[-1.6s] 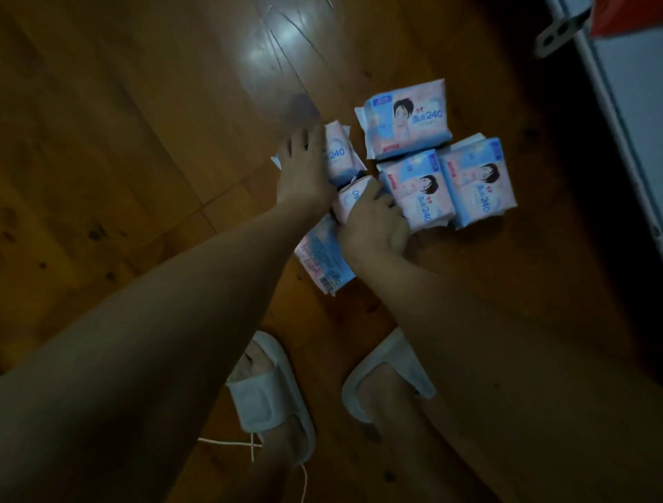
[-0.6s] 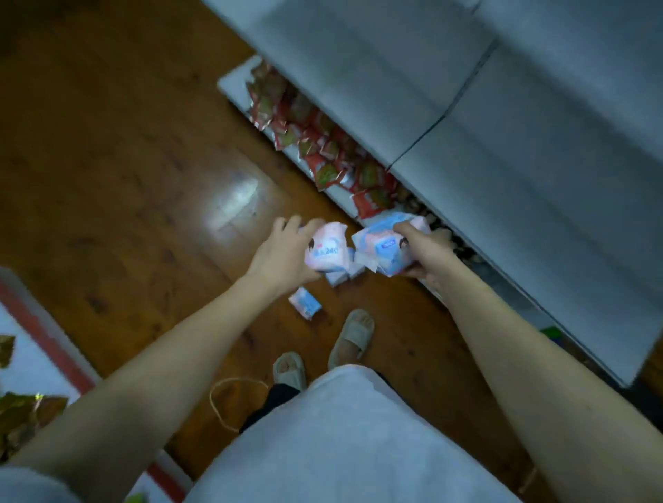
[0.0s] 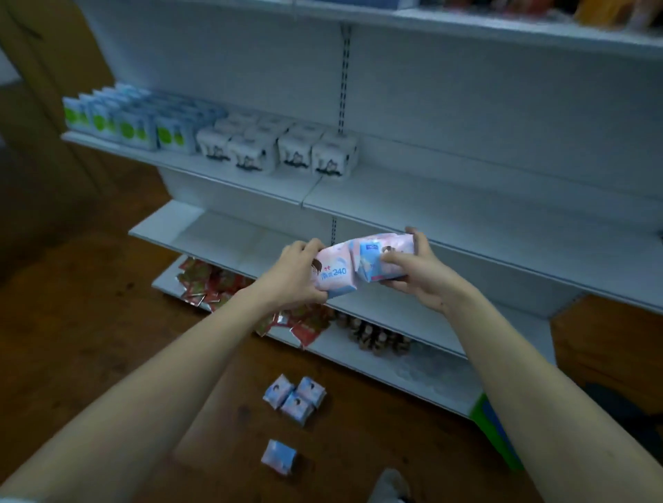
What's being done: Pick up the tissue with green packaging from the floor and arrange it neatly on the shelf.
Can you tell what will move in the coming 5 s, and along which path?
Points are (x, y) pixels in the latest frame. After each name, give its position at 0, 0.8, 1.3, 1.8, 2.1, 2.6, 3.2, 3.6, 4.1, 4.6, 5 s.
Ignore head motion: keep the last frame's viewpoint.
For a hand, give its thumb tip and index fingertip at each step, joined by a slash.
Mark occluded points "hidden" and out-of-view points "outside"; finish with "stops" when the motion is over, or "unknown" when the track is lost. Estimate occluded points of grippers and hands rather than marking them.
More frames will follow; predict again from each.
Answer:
pink and blue tissue pack: (331, 271) (405, 211) (405, 184) (410, 191) (413, 194) (407, 200) (408, 179) (401, 171) (404, 164) stops
pink and blue tissue pack: (381, 257) (464, 192) (460, 164) (455, 175) (459, 181) (461, 184) (450, 172) (436, 162) (440, 159) (458, 160) (458, 160)
left hand: (326, 295)/(323, 257) (408, 216)/(410, 184) (410, 181)/(410, 155) (408, 189)/(419, 163) (413, 193)/(419, 170) (423, 179)/(417, 178) (412, 179)/(417, 153) (405, 171)/(409, 146) (417, 163)/(413, 140) (404, 208)/(397, 207) (346, 316)/(343, 309)
right hand: (381, 257)/(395, 234) (461, 214)/(472, 183) (454, 173)/(469, 154) (458, 189)/(468, 166) (461, 192)/(468, 171) (461, 195)/(469, 175) (449, 180)/(458, 161) (433, 169)/(443, 154) (445, 156)/(456, 148) (431, 193)/(442, 203) (363, 304)/(378, 307)

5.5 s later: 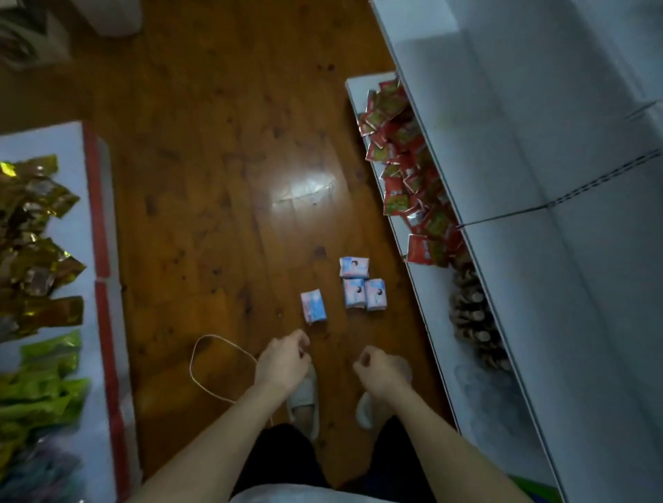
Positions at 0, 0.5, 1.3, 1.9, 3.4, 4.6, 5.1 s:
pink and blue tissue pack: (354, 292) (354, 292) (352, 303) (392, 253) outside outside outside
pink and blue tissue pack: (375, 295) (375, 295) (376, 308) (458, 280) outside outside outside
left hand: (307, 351)/(310, 341) (348, 325)/(341, 318) (362, 301)/(342, 286) (400, 254)/(374, 238) outside outside outside
right hand: (355, 362)/(359, 367) (374, 320)/(375, 322) (371, 309)/(381, 310) (445, 293)/(484, 280) outside outside outside

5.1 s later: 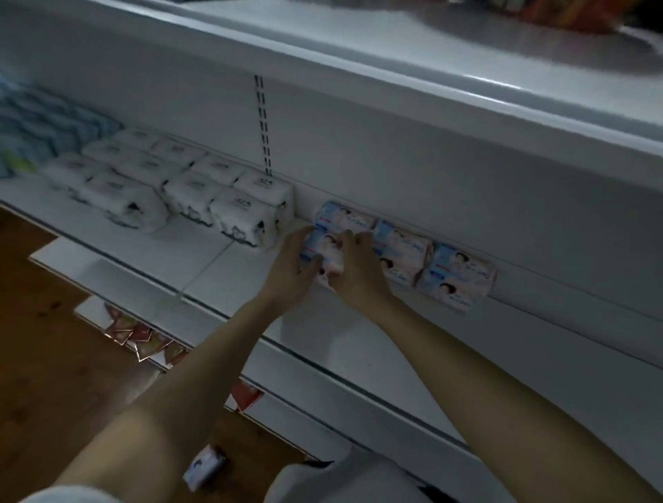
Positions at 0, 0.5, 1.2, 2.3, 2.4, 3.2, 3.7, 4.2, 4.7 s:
pink and blue tissue pack: (204, 467) (204, 467) (204, 467) (191, 471) (196, 474) (121, 413) (52, 411) (94, 490) outside
pink and blue tissue pack: outside outside outside outside outside (76, 445) outside outside outside
left hand: (316, 254)/(310, 230) (297, 274)/(283, 251) outside outside outside (49, 430)/(27, 437) outside outside outside
right hand: (323, 276)/(338, 247) (330, 268)/(337, 269) outside (197, 477)/(200, 449) (199, 482)/(197, 455) (110, 437)/(134, 403) (38, 434)/(83, 394) (74, 487)/(130, 450) outside

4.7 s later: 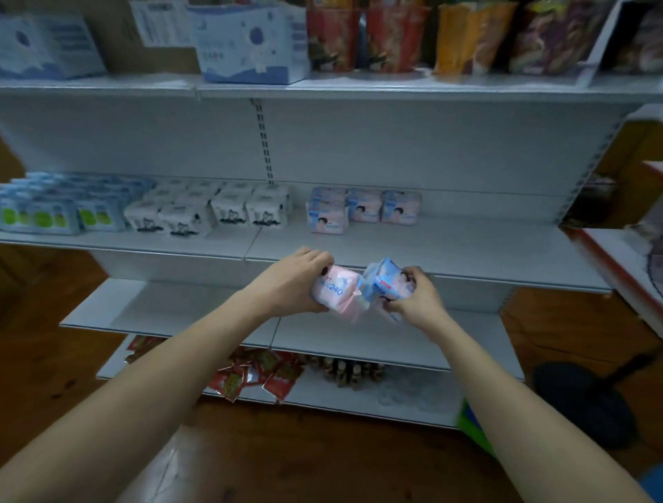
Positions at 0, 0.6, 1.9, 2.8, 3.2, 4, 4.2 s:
pink and blue tissue pack: (387, 286) (455, 237) (402, 214) (416, 219) (416, 219) hidden hidden
pink and blue tissue pack: (339, 290) (394, 235) (366, 219) (381, 214) (381, 214) hidden hidden
left hand: (326, 311)/(326, 271) (390, 254)/(389, 211) (375, 234)/(374, 200) (347, 211)/(316, 212) (198, 241)/(174, 249) outside outside
right hand: (383, 310)/(397, 282) (458, 255)/(455, 223) (393, 224)/(398, 204) (343, 203)/(360, 218) (194, 237)/(223, 244) outside outside

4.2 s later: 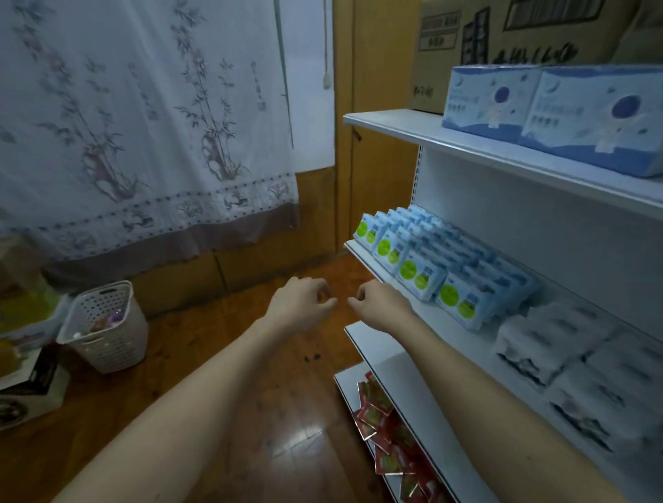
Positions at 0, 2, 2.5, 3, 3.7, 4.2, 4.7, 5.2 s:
blue tissue pack with green circles: (390, 251) (390, 251) (390, 251) (390, 251) (391, 246) (405, 244) (407, 242) (399, 238)
right hand: (348, 295)/(358, 307) (384, 232)/(389, 203) (389, 227)/(392, 202) (369, 223)/(391, 198) (384, 251)/(411, 222) (397, 265)/(423, 232) (410, 249)/(425, 220) (387, 238)/(414, 209)

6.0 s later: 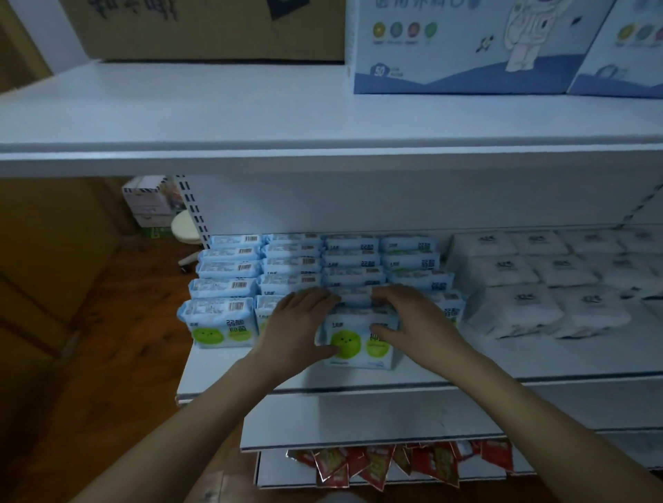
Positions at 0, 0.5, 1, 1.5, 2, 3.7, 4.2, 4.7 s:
blue tissue pack with green circles: (359, 337) (354, 318) stops
left hand: (335, 358)/(335, 300) (339, 359)/(336, 287) (336, 349)/(328, 283) (402, 336)/(392, 265) (406, 298)/(407, 246) unknown
right hand: (369, 326)/(368, 290) (371, 367)/(359, 290) (358, 325)/(349, 263) (423, 326)/(425, 250) (425, 337)/(422, 275) unknown

